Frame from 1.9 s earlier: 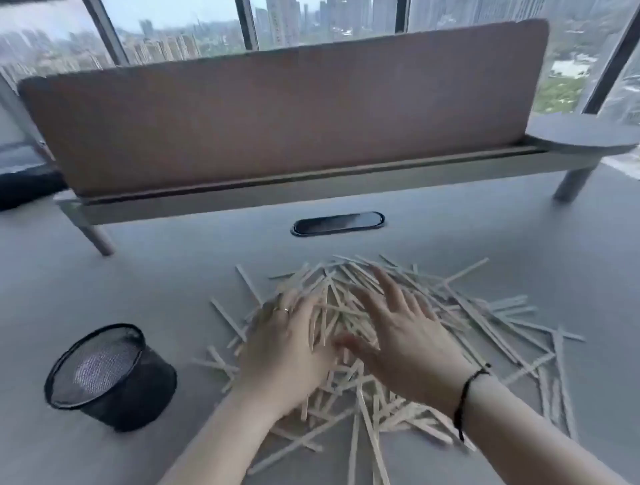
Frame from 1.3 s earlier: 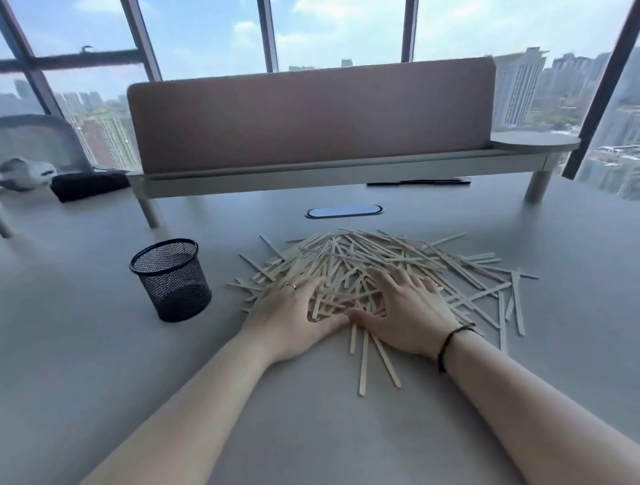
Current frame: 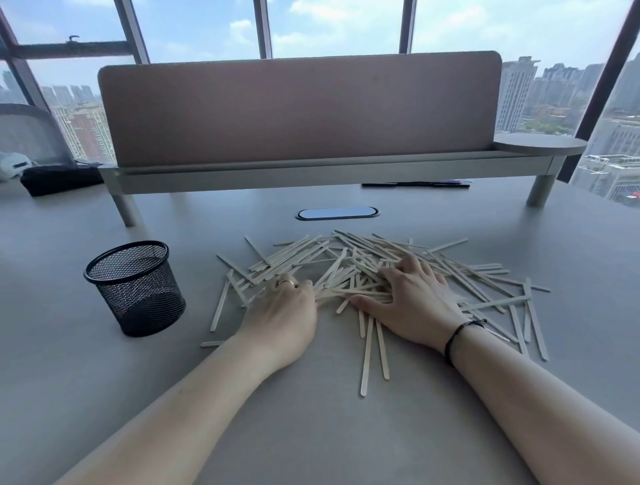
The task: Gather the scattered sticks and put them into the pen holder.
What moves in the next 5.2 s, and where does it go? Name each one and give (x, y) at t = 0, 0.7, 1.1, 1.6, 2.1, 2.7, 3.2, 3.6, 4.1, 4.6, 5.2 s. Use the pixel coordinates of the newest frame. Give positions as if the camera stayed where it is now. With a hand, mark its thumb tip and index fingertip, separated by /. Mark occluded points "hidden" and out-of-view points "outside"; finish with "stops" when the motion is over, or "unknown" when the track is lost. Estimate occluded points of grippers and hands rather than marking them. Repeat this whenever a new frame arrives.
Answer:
bundle of wooden sticks: (300, 288) (293, 272) (289, 223) (258, 236) (251, 244) (247, 258) (242, 254) (249, 268) (234, 263) (245, 266) (232, 265)
bundle of wooden sticks: hidden hidden (381, 280) (376, 283) (373, 286) (384, 283) (387, 283) (383, 273) (341, 200) (330, 279) (338, 284)
single wooden stick: hidden hidden hidden (90, 256) (52, 317) stops
single wooden stick: hidden hidden hidden (224, 354) (264, 431) stops
left hand: (306, 300)/(303, 298) (286, 287)/(290, 279) (303, 238)/(268, 276) (284, 242)/(250, 281) (277, 246)/(257, 288) (274, 243)/(265, 283) (270, 233)/(247, 280) (279, 250)/(239, 294) (265, 249)/(250, 296) (266, 251)/(262, 299) (267, 253)/(236, 295)
right hand: (350, 296)/(376, 282) (363, 291)/(379, 269) (368, 292)/(379, 270) (366, 297)/(375, 274) (361, 299)/(375, 274) (384, 292)/(381, 269) (382, 279)/(392, 287) (357, 266)/(390, 280) (299, 177)/(334, 225) (286, 248)/(318, 290) (294, 250)/(327, 284)

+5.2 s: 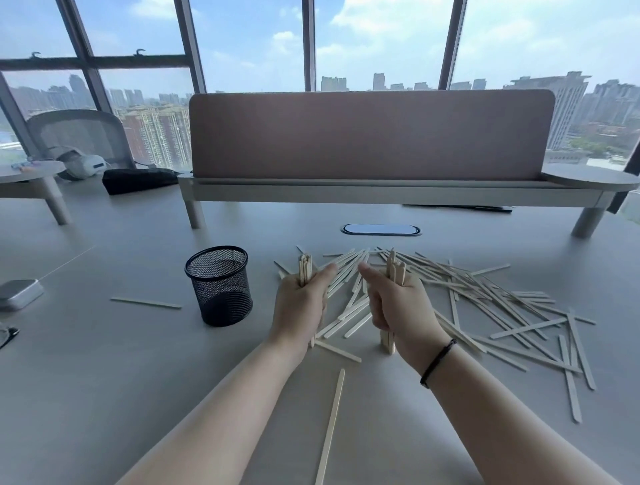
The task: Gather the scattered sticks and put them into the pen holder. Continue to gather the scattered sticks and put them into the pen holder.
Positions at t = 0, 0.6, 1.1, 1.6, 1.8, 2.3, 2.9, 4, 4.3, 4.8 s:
bundle of wooden sticks: (305, 274) (223, 203) (201, 251) (202, 274) stops
bundle of wooden sticks: (392, 298) (357, 279) (242, 209) (229, 261) stops
single wooden stick: (146, 302) (146, 302) (146, 302) (146, 302) (155, 309) (202, 359) hidden hidden hidden hidden
single wooden stick: (331, 427) (331, 427) (331, 427) (331, 427) (331, 427) (331, 427) (384, 384) hidden hidden hidden
left hand: (335, 266)/(311, 300) (256, 190)/(235, 234) (204, 200)/(212, 229) (140, 240)/(162, 258) (150, 301)/(147, 293) (209, 353)/(184, 332) (374, 383)/(353, 328) (436, 367)/(390, 284) (430, 348)/(393, 291) (423, 348)/(392, 332)
right hand: (360, 265)/(389, 298) (321, 248)/(351, 277) (217, 170)/(229, 203) (211, 197)/(207, 204) (241, 213)/(240, 205) (307, 325)/(310, 297) (375, 344)/(371, 320) (406, 297)/(403, 281) (393, 293)/(391, 272) (428, 269)/(451, 253)

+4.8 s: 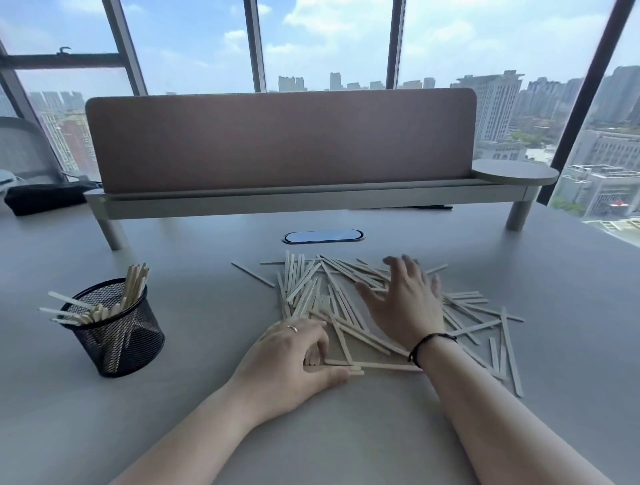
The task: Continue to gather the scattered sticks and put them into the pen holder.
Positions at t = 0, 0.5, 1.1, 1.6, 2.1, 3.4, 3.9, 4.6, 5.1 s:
bundle of wooden sticks: hidden (297, 309) (283, 309) (276, 318) (279, 318) (277, 320) (281, 320) (266, 293) (210, 281)
left hand: (351, 374)/(322, 356) (322, 340)/(300, 312) (253, 336)/(263, 328) (289, 325)/(262, 335) (260, 328)/(264, 322) (256, 333)/(260, 320) (256, 330)/(262, 318) (256, 298)/(253, 313) (244, 282)/(234, 298)
right hand: (359, 281)/(385, 261) (355, 305)/(366, 285) (331, 324)/(343, 294) (327, 325)/(343, 296) (325, 327)/(342, 296) (324, 329)/(340, 299) (325, 330)/(341, 299) (325, 330)/(339, 300) (311, 319)/(325, 282)

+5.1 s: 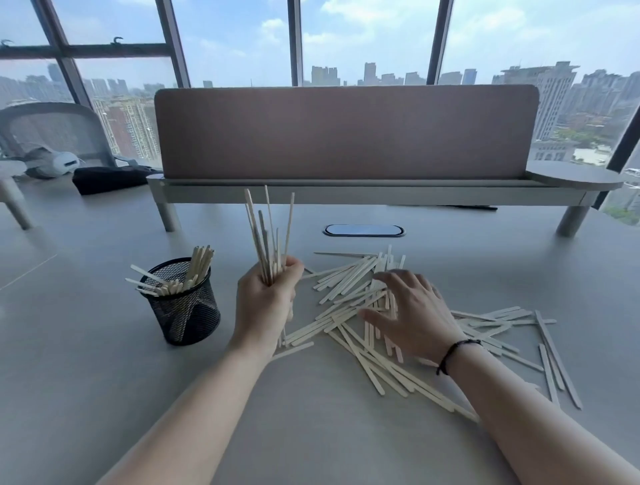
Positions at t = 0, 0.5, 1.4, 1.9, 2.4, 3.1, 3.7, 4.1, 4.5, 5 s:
bundle of wooden sticks: (272, 265) (274, 288) (284, 294) (272, 289) (266, 286) (277, 286) (267, 285) (247, 281) (129, 202) (167, 276)
bundle of wooden sticks: hidden (351, 281) (373, 323) (373, 312) (350, 225) (337, 257) (328, 284) (315, 249) (207, 197) (170, 258)
left hand: (302, 269)/(293, 283) (297, 268)/(290, 307) (309, 268)/(292, 311) (295, 258)/(276, 303) (282, 255)/(276, 303) (296, 261)/(299, 304) (288, 261)/(274, 305) (262, 225)/(241, 277) (134, 135)/(130, 193) (149, 215)/(152, 224)
right hand: (359, 309)/(372, 275) (328, 292)/(343, 264) (340, 304)/(379, 321) (351, 288)/(387, 318) (359, 188)/(360, 245) (312, 248)/(329, 277) (304, 251)/(323, 280) (296, 202)/(326, 232) (210, 135)/(223, 184) (156, 192)/(161, 214)

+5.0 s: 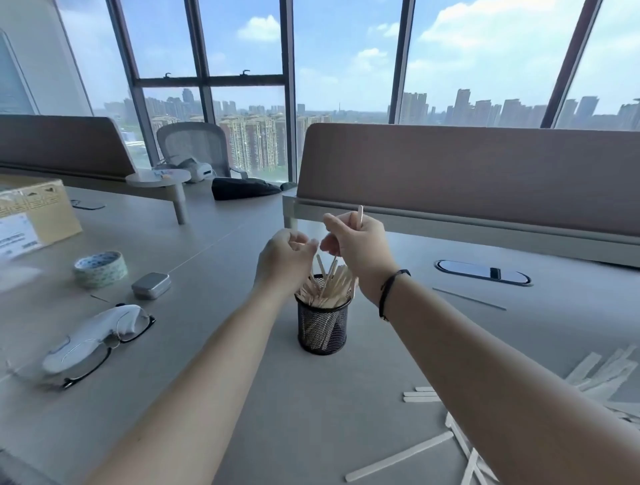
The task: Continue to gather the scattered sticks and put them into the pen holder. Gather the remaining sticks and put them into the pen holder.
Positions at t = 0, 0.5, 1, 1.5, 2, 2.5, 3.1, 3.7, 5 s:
bundle of wooden sticks: (338, 278) (336, 291) hidden hidden hidden hidden hidden hidden hidden
bundle of wooden sticks: hidden hidden hidden (459, 372) (452, 365) (466, 371) (510, 401) (499, 394) (464, 382)
bundle of wooden sticks: hidden hidden hidden hidden hidden hidden outside (576, 412) (614, 422)
left hand: (313, 235)/(309, 242) (317, 245)/(320, 254) (463, 394)/(447, 338) (483, 422)/(458, 343) (474, 390)/(449, 363) (492, 397)/(472, 348) (550, 468)/(502, 364) (529, 415)/(504, 374) (488, 389)/(476, 358)
right hand: (326, 217)/(327, 236) (345, 244)/(330, 251) (410, 323)/(419, 303) (445, 291)/(460, 291) (424, 318)/(405, 312) (482, 370)/(467, 352) (634, 406)/outside (584, 358)/(592, 354) (532, 398)/(563, 398)

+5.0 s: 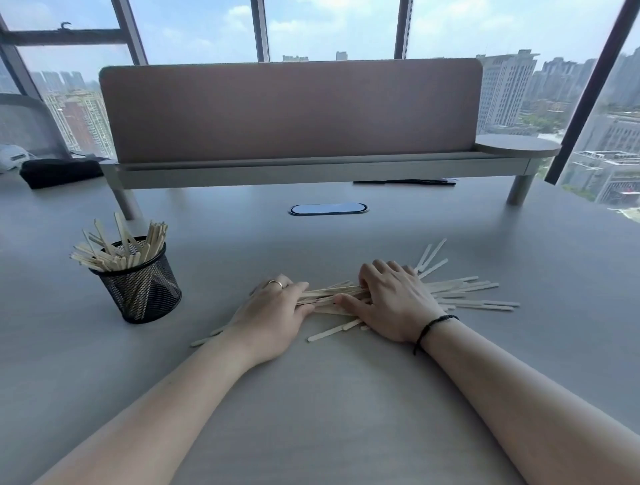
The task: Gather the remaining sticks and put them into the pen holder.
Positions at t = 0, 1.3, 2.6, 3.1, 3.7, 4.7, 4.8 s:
bundle of wooden sticks: (295, 303) (285, 303) (262, 255) (268, 255) (230, 252) (252, 271) (258, 274)
bundle of wooden sticks: (395, 295) (395, 296) (358, 264) (335, 260) (314, 169) (314, 265) (307, 266)
left hand: (311, 302)/(306, 280) (323, 304)/(280, 303) (291, 264)/(261, 299) (276, 271)/(283, 286) (257, 240)/(233, 288) (278, 256)/(257, 299) (286, 257)/(261, 299)
right hand: (337, 296)/(367, 290) (337, 289)/(380, 299) (318, 252)/(368, 274) (286, 237)/(333, 270) (309, 123)/(328, 186) (325, 209)/(310, 269) (315, 213)/(295, 270)

